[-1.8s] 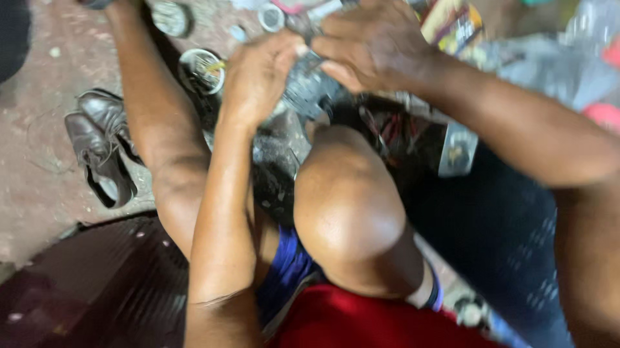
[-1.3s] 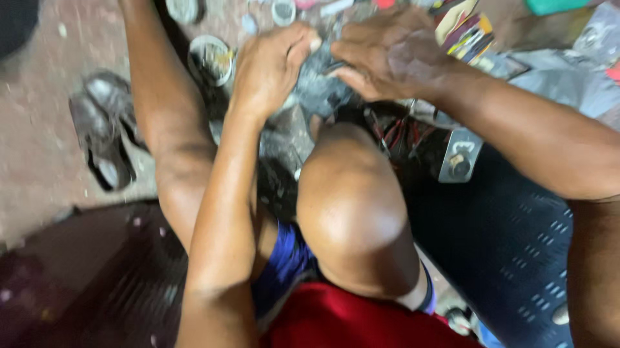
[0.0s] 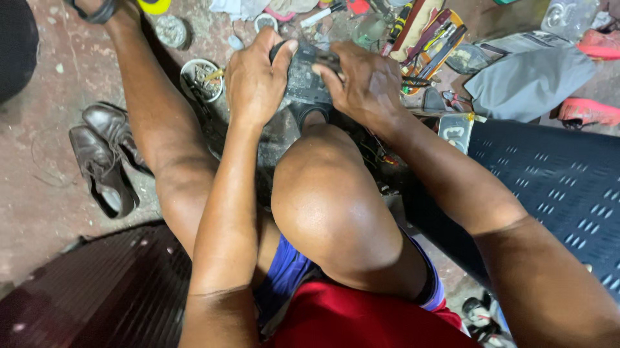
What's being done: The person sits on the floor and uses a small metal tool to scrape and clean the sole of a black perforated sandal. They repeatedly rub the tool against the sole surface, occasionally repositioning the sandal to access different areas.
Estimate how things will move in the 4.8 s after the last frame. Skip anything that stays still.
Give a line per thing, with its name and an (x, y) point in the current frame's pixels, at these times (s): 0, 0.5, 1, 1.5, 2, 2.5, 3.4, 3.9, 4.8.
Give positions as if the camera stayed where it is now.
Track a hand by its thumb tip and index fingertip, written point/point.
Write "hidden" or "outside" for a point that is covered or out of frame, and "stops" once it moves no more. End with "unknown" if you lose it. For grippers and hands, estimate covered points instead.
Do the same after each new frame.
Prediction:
black perforated sandal sole: (304, 72) (307, 70) (302, 63) (298, 63) (300, 77) (301, 80) (299, 77) (299, 76) (299, 61)
metal scissors-like scraping tool: (329, 61) (333, 65) (327, 58) (320, 55) (321, 73) (322, 69) (324, 71) (325, 74) (319, 74)
right hand: (316, 67)/(331, 47) (314, 70)/(331, 49) (315, 70)/(331, 53) (313, 72)/(329, 51) (318, 76)/(327, 58) (315, 76)/(329, 55) (317, 76)/(332, 57) (317, 81)/(329, 68) (309, 81)/(326, 67)

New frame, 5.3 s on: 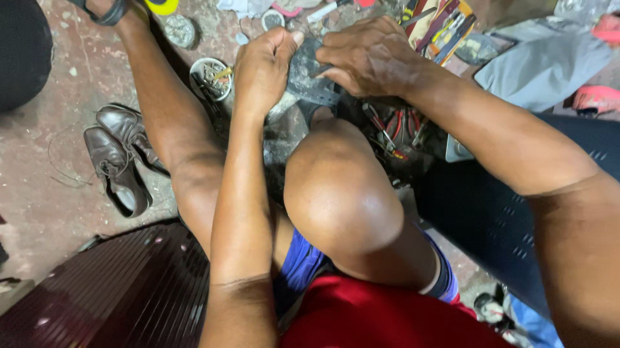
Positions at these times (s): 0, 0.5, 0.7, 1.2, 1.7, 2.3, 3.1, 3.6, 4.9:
metal scissors-like scraping tool: (325, 68) (313, 72) (319, 80) (314, 64) (317, 75) (318, 77) (314, 74) (304, 60) (316, 83)
left hand: (298, 35)/(288, 51) (298, 36)/(289, 52) (298, 36)/(290, 48) (300, 35)/(285, 61) (295, 35)/(280, 58) (287, 34)/(281, 52) (291, 34)/(282, 57) (292, 36)/(286, 59) (282, 36)/(274, 44)
right hand: (325, 80)/(323, 60) (322, 80)/(324, 62) (325, 79)/(319, 61) (322, 76)/(326, 56) (313, 87)/(321, 69) (319, 90)/(319, 72) (314, 88)/(319, 71) (310, 77)/(315, 55) (316, 88)/(324, 74)

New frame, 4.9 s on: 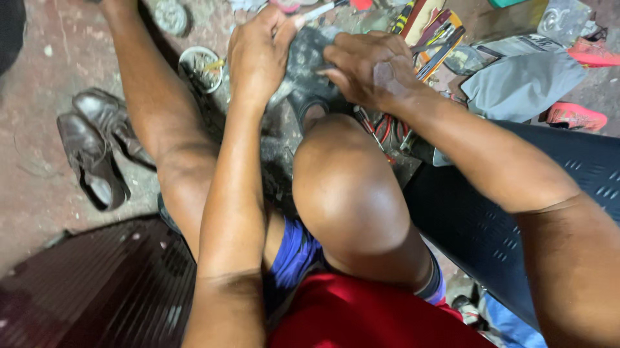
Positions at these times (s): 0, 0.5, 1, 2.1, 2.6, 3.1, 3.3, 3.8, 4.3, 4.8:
black perforated sandal sole: (307, 60) (309, 62) (307, 66) (303, 67) (299, 69) (306, 72) (306, 68) (303, 72) (302, 73) (299, 78)
metal scissors-like scraping tool: (326, 67) (320, 56) (317, 59) (317, 53) (310, 53) (336, 35) (337, 34) (341, 50) (320, 66) (312, 54)
left hand: (297, 15)/(285, 24) (307, 20)/(292, 34) (312, 21)/(296, 35) (290, 29)/(279, 52) (285, 32)/(278, 53) (283, 48)/(275, 57) (276, 67)/(273, 61) (284, 52)/(281, 48) (287, 48)/(284, 48) (286, 52)/(286, 53)
right hand: (325, 72)/(335, 58) (320, 67)/(326, 46) (328, 67)/(321, 51) (311, 63)/(323, 43) (307, 67)/(315, 46) (311, 54)/(328, 17) (319, 53)/(340, 21) (325, 63)/(335, 49) (319, 73)/(324, 58) (319, 68)/(327, 53)

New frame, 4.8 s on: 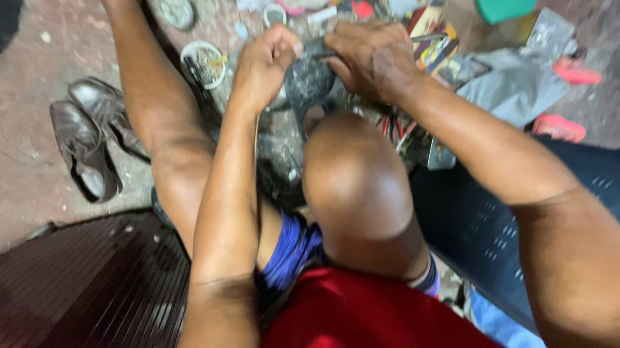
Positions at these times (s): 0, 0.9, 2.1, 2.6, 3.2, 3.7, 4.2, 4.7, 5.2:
black perforated sandal sole: (308, 77) (315, 70) (310, 73) (306, 83) (307, 80) (309, 79) (304, 61) (300, 58) (298, 49)
metal scissors-like scraping tool: (325, 54) (337, 46) (342, 52) (323, 58) (323, 57) (329, 57) (349, 46) (334, 51) (361, 51)
left hand: (298, 51)/(298, 52) (301, 47)/(298, 47) (306, 43)/(296, 50) (304, 41)/(296, 58) (304, 41)/(295, 62) (304, 38)/(294, 58) (285, 21)/(282, 29) (289, 23)/(275, 28) (265, 5)/(263, 10)
right hand: (330, 68)/(339, 54) (337, 66)/(343, 48) (334, 66)/(347, 56) (322, 67)/(330, 47) (318, 69)/(328, 53) (320, 70)/(331, 54) (336, 56)/(349, 47) (325, 63)/(340, 42) (336, 59)/(356, 52)

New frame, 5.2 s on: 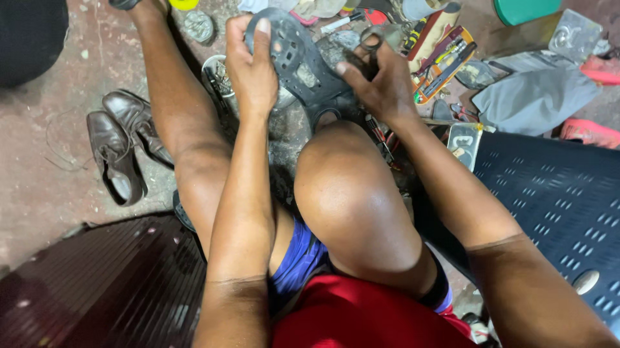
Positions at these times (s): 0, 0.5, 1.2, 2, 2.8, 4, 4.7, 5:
black perforated sandal sole: (298, 62) (301, 64) (320, 74) (317, 71) (320, 76) (315, 69) (322, 72) (321, 73)
metal scissors-like scraping tool: (362, 58) (366, 74) (387, 22) (331, 68) (337, 68) (342, 77) (339, 57) (334, 62)
left hand: (263, 23)/(262, 27) (277, 43)/(273, 10) (294, 44)/(290, 40) (288, 47)/(285, 51) (296, 46)/(291, 51) (293, 40)/(287, 32) (309, 40)/(304, 32) (310, 44)/(307, 34)
right hand: (337, 68)/(357, 59) (341, 88)/(357, 73) (369, 39)/(389, 18) (327, 82)/(336, 60) (342, 78)/(339, 58) (338, 82)/(349, 64) (347, 67)/(350, 56) (342, 72)/(345, 57)

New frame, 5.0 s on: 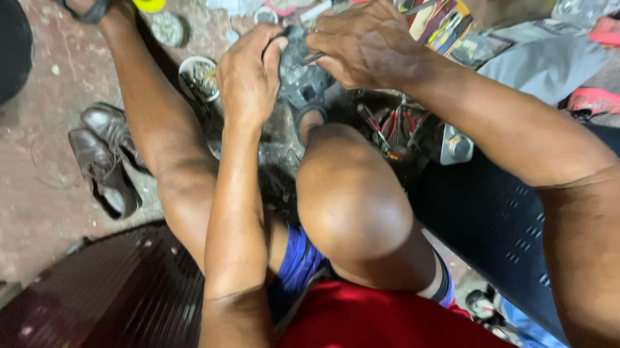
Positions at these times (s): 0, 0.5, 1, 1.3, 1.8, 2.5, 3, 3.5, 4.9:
metal scissors-like scraping tool: (316, 57) (322, 56) (331, 61) (327, 63) (328, 51) (312, 66) (316, 66) (314, 66) (320, 44)
left hand: (288, 38)/(284, 28) (288, 37)/(286, 23) (287, 41)/(283, 30) (288, 37)/(284, 25) (288, 38)/(283, 28) (288, 33)/(282, 23) (281, 42)/(277, 30) (287, 38)/(283, 26) (281, 32)/(275, 17)
right hand: (326, 67)/(327, 50) (333, 68)/(326, 46) (330, 72)/(330, 56) (327, 70)/(324, 52) (328, 67)/(332, 53) (320, 75)/(322, 58) (319, 80)/(313, 64) (319, 79)/(312, 60) (313, 63)/(321, 47)

